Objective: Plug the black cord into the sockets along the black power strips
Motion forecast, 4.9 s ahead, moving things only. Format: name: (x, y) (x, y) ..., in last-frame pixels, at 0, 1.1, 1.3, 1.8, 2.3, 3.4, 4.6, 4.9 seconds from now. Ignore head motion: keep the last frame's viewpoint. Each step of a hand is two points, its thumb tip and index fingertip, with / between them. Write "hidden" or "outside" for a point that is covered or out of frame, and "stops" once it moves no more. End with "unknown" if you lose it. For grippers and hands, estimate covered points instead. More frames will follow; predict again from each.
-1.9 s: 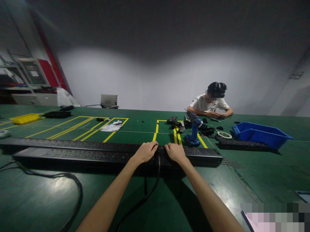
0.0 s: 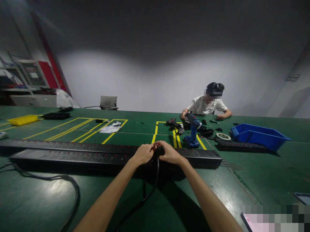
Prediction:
right hand: (161, 156)/(155, 145) (157, 154)/(157, 147) (160, 151)/(157, 147) (158, 150)/(157, 147) (160, 157)/(156, 147) (158, 156)/(157, 147) (159, 147)/(157, 147) (158, 150)/(157, 147)

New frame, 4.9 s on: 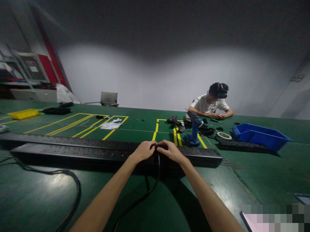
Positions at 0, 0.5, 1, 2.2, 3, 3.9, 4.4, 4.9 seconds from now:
right hand: (159, 148)/(158, 145) (159, 154)/(156, 144) (160, 152)/(157, 144) (158, 152)/(156, 145) (160, 148)/(157, 144) (161, 151)/(157, 145) stops

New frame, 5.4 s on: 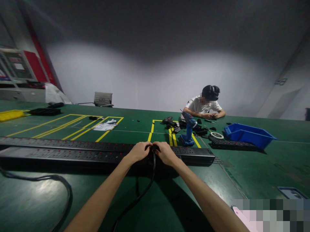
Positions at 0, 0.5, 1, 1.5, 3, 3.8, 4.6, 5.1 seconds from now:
black power plug with cord: (155, 149) (163, 142) (162, 143) (162, 163) (163, 184) stops
long black power strip: (108, 147) (108, 147) (108, 147) (108, 147) (107, 147) (105, 147) (103, 147) (101, 147)
left hand: (150, 146)/(153, 145) (150, 146)/(153, 146) (150, 147)/(153, 145) (150, 146)/(153, 145) (154, 145)/(152, 145) (149, 144)/(146, 145) stops
right hand: (156, 149)/(153, 144) (161, 142)/(160, 136) (159, 143)/(158, 136) (171, 162)/(161, 159) (212, 150)/(210, 148) (210, 149)/(209, 148) (206, 147)/(203, 147) (202, 145)/(201, 145)

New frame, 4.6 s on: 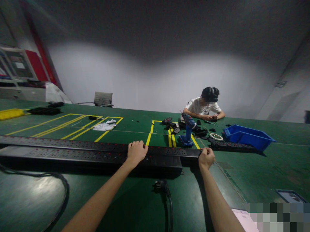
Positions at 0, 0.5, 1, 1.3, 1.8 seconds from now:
black power plug with cord: (161, 186) (161, 186) (161, 186) (163, 184) (152, 169)
right hand: (205, 149)/(203, 149) (201, 147)/(200, 146) (166, 171)/(166, 172) (161, 185)/(159, 182) (144, 174)/(148, 165)

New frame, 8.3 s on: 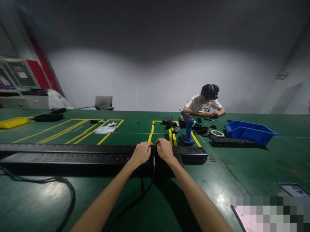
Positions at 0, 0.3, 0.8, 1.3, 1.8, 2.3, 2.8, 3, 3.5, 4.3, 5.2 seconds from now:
right hand: (160, 143)/(156, 144) (162, 143)/(159, 143) (163, 144)/(158, 142) (162, 144)/(158, 143) (160, 150)/(154, 144) (155, 153)/(152, 145) (156, 151)/(153, 144) (156, 145)/(153, 144) (154, 148)/(153, 145) (153, 154)/(152, 146) (154, 150)/(152, 145)

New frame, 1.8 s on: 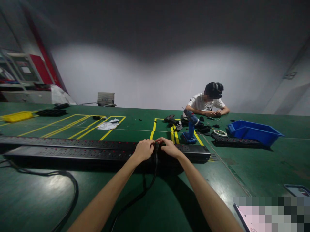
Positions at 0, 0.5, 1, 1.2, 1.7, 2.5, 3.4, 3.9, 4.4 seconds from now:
right hand: (163, 147)/(157, 141) (158, 151)/(155, 142) (159, 149)/(155, 142) (159, 142)/(156, 141) (157, 145)/(156, 143) (156, 152)/(155, 143) (157, 147)/(155, 143) stops

